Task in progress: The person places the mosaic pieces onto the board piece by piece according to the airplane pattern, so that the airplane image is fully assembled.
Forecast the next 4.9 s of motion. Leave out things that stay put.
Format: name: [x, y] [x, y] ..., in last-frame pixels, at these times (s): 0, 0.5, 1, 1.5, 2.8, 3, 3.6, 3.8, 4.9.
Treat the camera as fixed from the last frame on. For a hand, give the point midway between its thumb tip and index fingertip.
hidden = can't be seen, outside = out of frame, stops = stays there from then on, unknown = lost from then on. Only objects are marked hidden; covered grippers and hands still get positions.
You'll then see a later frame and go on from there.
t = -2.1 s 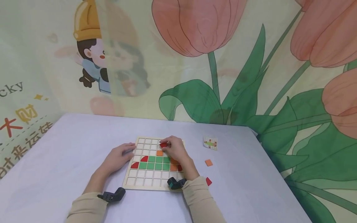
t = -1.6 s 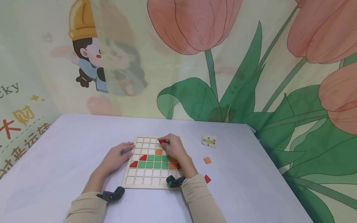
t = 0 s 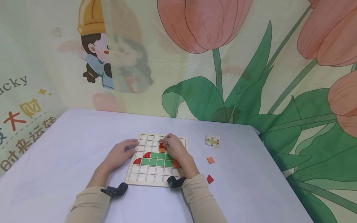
right hand: [160, 144] [160, 144] [162, 143] [159, 145] [162, 144] [162, 144] [163, 143] [163, 144] [191, 143]

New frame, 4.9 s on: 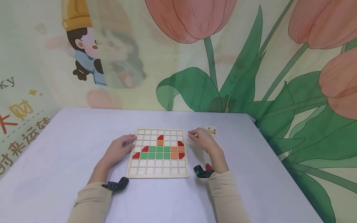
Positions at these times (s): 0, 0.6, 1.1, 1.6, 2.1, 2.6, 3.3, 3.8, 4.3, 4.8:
orange square mosaic piece: hidden [205, 147] [191, 142] [190, 143] [185, 140] [164, 148] [158, 163] stops
right hand: [187, 136] [203, 148] [188, 142] [188, 145] [183, 142] [163, 149] [156, 165] stops

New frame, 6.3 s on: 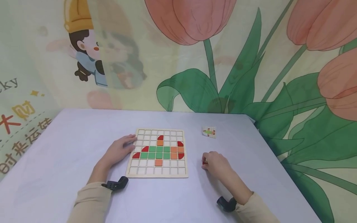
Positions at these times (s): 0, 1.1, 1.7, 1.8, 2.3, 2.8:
red quarter-circle mosaic piece: [205, 162] [190, 148] [171, 155] [167, 159] [158, 167] [158, 167]
right hand: [202, 167] [187, 151] [168, 159] [164, 163] [155, 171] [155, 172]

